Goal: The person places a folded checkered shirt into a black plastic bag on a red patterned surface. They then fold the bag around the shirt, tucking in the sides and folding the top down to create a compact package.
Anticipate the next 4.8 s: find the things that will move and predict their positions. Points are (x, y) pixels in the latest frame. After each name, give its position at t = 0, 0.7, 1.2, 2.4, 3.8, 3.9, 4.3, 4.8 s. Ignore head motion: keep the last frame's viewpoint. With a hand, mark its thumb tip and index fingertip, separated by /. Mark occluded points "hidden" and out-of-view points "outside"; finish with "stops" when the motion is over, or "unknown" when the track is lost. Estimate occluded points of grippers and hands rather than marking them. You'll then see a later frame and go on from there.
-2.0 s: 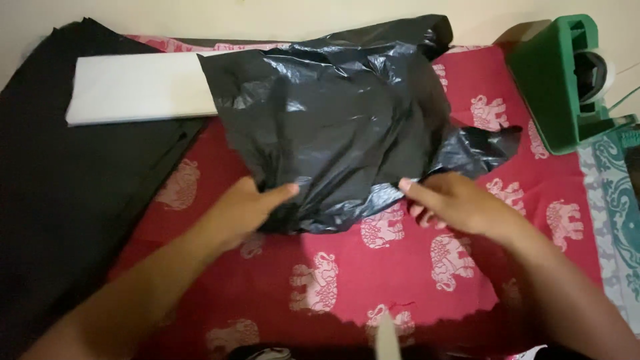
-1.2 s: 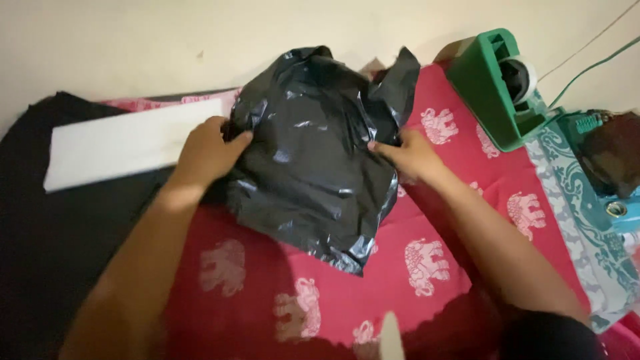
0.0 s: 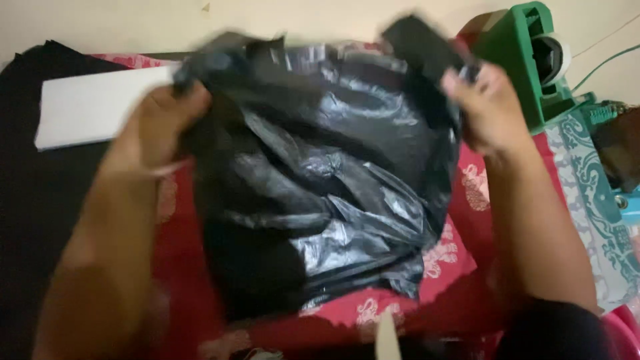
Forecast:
black plastic bag: (322, 175) (314, 188) (308, 187) (310, 178) (311, 154) (298, 150) (298, 159) (296, 162)
left hand: (216, 83)/(227, 97) (235, 151)/(224, 166) (228, 156)/(231, 155) (221, 162)/(217, 173) (240, 225)/(248, 218) (217, 191)/(217, 168) (178, 228)/(174, 172) (179, 226)/(162, 160)
right hand: (434, 76)/(431, 73) (377, 139)/(384, 144) (357, 141)/(362, 142) (382, 146)/(385, 149) (458, 76)/(440, 95) (470, 107)/(452, 116) (444, 244)/(425, 196) (447, 234)/(435, 226)

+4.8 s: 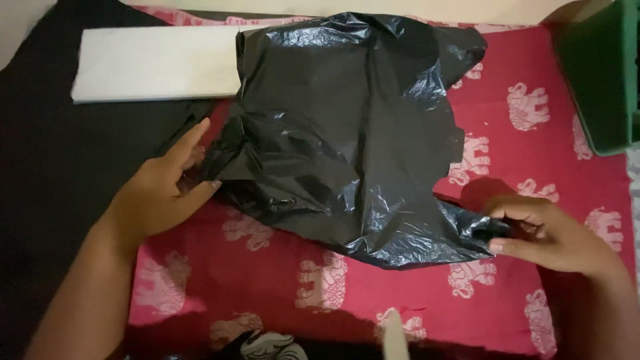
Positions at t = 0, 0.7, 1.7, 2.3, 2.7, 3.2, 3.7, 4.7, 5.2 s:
black plastic bag: (340, 140) (336, 143) (334, 124) (346, 167) (341, 155) (339, 160) (332, 161) (340, 155) (329, 158)
left hand: (216, 189)/(207, 120) (209, 192)/(209, 128) (196, 194)/(173, 133) (223, 266)/(220, 185) (226, 47)/(241, 63) (227, 55)/(236, 74) (216, 44)/(223, 52) (274, 141)/(254, 89) (282, 148)/(243, 82)
right hand: (491, 242)/(478, 230) (514, 230)/(489, 222) (522, 230)/(505, 204) (569, 206)/(556, 214) (523, 48)/(511, 34) (512, 37)/(524, 64) (529, 35)/(523, 56) (369, 126)/(382, 104) (345, 123)/(354, 105)

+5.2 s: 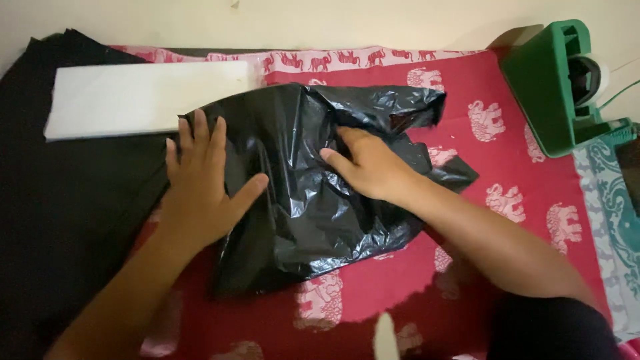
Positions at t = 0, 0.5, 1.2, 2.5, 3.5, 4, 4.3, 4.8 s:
black plastic bag: (310, 185) (310, 178) (304, 186) (318, 170) (338, 196) (336, 201) stops
left hand: (266, 181)/(223, 121) (324, 263)/(299, 185) (355, 218)/(356, 169) (275, 90)/(262, 96) (354, 275)/(330, 184) stops
right hand: (324, 152)/(330, 134) (408, 128)/(416, 124) (439, 80)/(444, 83) (377, 224)/(368, 222) (369, 273)/(350, 189) stops

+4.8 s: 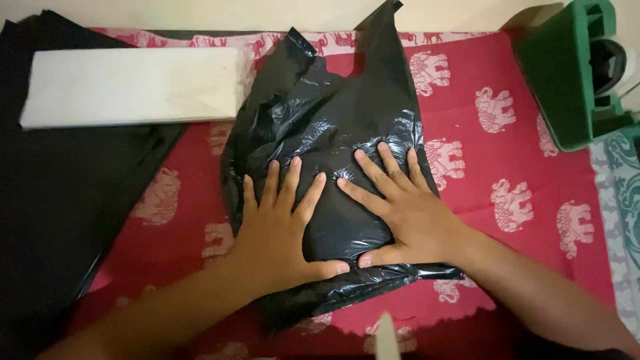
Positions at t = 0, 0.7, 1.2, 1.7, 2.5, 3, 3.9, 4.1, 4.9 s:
black plastic bag: (332, 190) (331, 189) (332, 189) (332, 189) (331, 190) (333, 191) (344, 195) (335, 189) (334, 217)
left hand: (347, 269)/(322, 173) (346, 269)/(322, 173) (346, 268)/(321, 175) (345, 269)/(321, 175) (344, 268)/(321, 176) (342, 267)/(321, 176) (260, 223)/(220, 254) (260, 227)/(231, 224) (245, 264)/(232, 255)
right hand: (359, 264)/(341, 180) (359, 264)/(341, 182) (359, 264)/(341, 183) (359, 265)/(340, 184) (356, 265)/(339, 185) (357, 263)/(340, 185) (431, 173)/(442, 140) (420, 199)/(440, 150) (337, 31)/(345, 37)

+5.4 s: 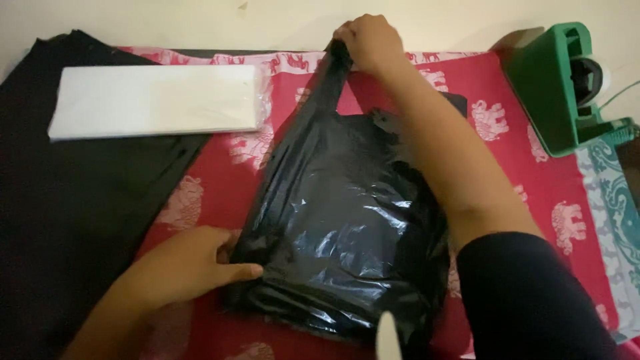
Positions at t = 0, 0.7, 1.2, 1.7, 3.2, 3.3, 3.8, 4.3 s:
left hand: (258, 272)/(253, 266) (282, 207)/(266, 178) (376, 241)/(376, 199) (374, 224)/(380, 181) (275, 165)/(271, 147) (274, 162)/(270, 144) (281, 178)/(270, 166) (285, 146)/(269, 138)
right hand: (345, 37)/(347, 43) (440, 96)/(446, 101) (440, 81)/(461, 112) (453, 84)/(468, 81) (421, 165)/(422, 161) (415, 166)/(417, 162) (396, 183)/(401, 166) (404, 150)/(409, 129)

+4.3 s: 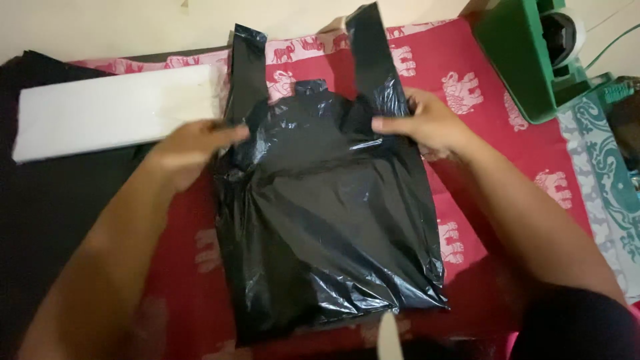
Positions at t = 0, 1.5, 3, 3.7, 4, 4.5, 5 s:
black plastic bag: (328, 205) (320, 157) (318, 166) (317, 164) (316, 165) stops
left hand: (248, 134)/(235, 128) (250, 229)/(255, 214) (312, 220)/(316, 142) (313, 218)/(316, 145) stops
right hand: (371, 123)/(376, 101) (397, 213)/(393, 204) (345, 221)/(326, 146) (344, 221)/(326, 150) stops

